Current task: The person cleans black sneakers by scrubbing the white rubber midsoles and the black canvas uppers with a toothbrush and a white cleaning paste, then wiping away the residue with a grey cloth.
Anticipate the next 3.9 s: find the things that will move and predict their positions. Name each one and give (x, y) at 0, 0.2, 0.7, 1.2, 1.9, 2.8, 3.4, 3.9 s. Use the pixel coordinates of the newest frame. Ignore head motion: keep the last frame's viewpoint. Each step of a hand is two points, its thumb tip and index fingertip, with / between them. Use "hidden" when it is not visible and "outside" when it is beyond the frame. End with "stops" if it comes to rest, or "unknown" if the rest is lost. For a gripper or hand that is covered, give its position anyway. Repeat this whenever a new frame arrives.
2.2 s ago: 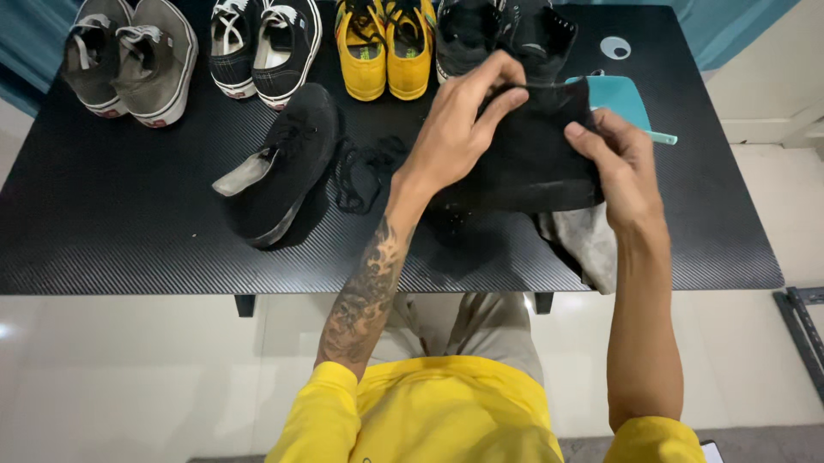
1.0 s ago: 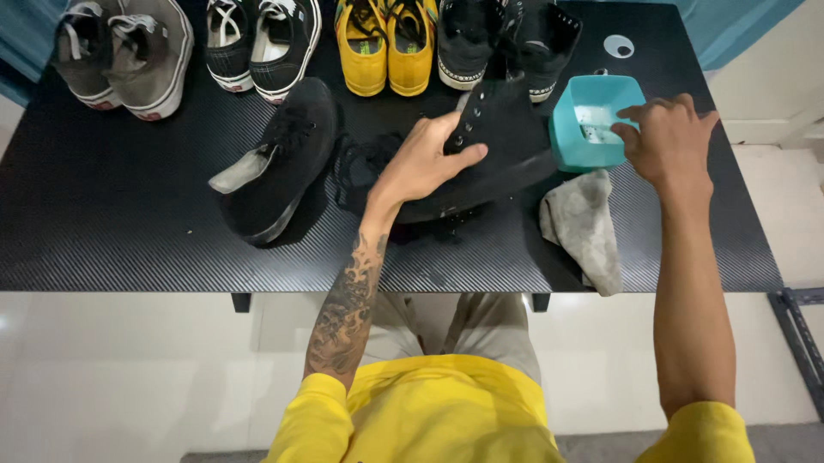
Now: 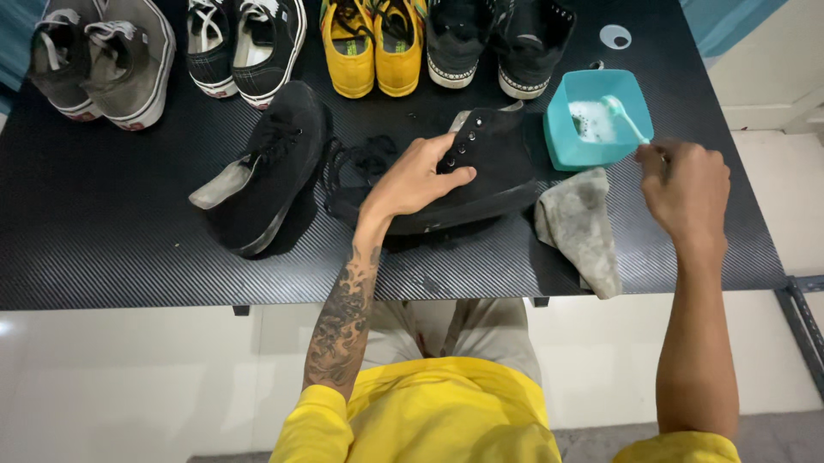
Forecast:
mint green toothbrush: (635, 130) (640, 121) (623, 135) (553, 215) (534, 227) (552, 218) (529, 225) (530, 223)
left hand: (474, 169)/(464, 172) (473, 167)/(448, 172) (469, 167)/(454, 170) (464, 177)/(472, 155) (463, 171)/(474, 144) (462, 175)/(468, 155) (467, 171)/(479, 145) (465, 176)/(475, 150)
right hand: (651, 152)/(637, 159) (651, 145)/(653, 176) (636, 161)/(639, 184) (568, 230)/(567, 231) (541, 239)/(546, 245) (558, 231)/(564, 241) (538, 237)/(544, 242) (539, 241)/(547, 245)

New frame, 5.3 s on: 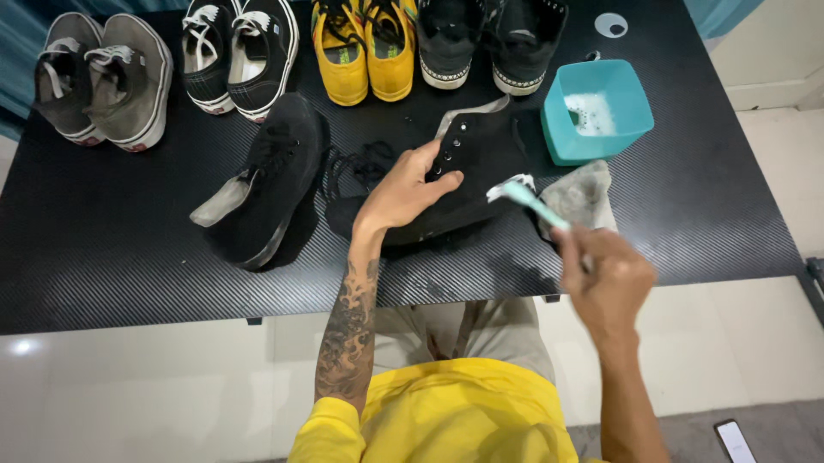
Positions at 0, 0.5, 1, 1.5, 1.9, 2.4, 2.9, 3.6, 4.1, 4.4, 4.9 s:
black unlaced high-top sneaker: (457, 192) (454, 193) (452, 193) (450, 193) (447, 191) (446, 190) (446, 191) (444, 186) stops
mint green toothbrush: (547, 215) (539, 218) (525, 221) (530, 216) (559, 203) (552, 200) (539, 203) (547, 191) (558, 189) stops
left hand: (463, 178)/(474, 144) (459, 176)/(471, 149) (458, 181)/(465, 155) (456, 176)/(469, 146) (455, 178)/(467, 148) (449, 180)/(462, 150) (450, 181)/(462, 153) (450, 170)/(459, 156) (449, 173)/(460, 152) (454, 172)/(464, 150) (447, 173)/(454, 151)
right hand: (560, 229)/(566, 241) (554, 233)/(561, 249) (537, 237)/(544, 242) (543, 231)/(549, 239) (571, 216)/(575, 225) (557, 209)/(561, 210) (548, 209)/(551, 205) (567, 195)/(573, 191) (568, 205)/(575, 203) (577, 206)/(582, 208) (568, 205)/(575, 206)

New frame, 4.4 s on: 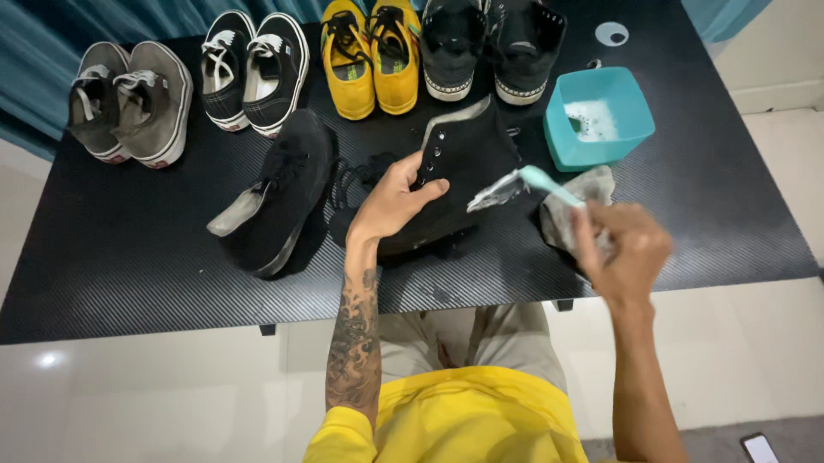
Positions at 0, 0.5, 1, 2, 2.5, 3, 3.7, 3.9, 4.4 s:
black unlaced high-top sneaker: (445, 193) (443, 192) (441, 193) (442, 199) stops
mint green toothbrush: (565, 195) (560, 195) (573, 183) (622, 129) stops
grey cloth: (572, 212) (572, 212) (572, 212) (567, 212) (482, 228) (515, 216) (508, 223) (527, 218) (508, 226)
left hand: (455, 180)/(465, 159) (449, 182)/(456, 160) (450, 183)/(458, 164) (448, 187)/(460, 165) (448, 190)/(461, 169) (436, 195)/(452, 178) (445, 204)/(463, 183) (452, 205)/(470, 185) (447, 197)/(465, 174)
right hand: (577, 212)/(582, 213) (568, 211)/(576, 211) (589, 199)/(593, 200) (549, 226)/(585, 187) (502, 238)/(480, 218) (527, 215)/(512, 202) (521, 218)/(499, 209) (540, 218)/(525, 211) (519, 225)/(502, 217)

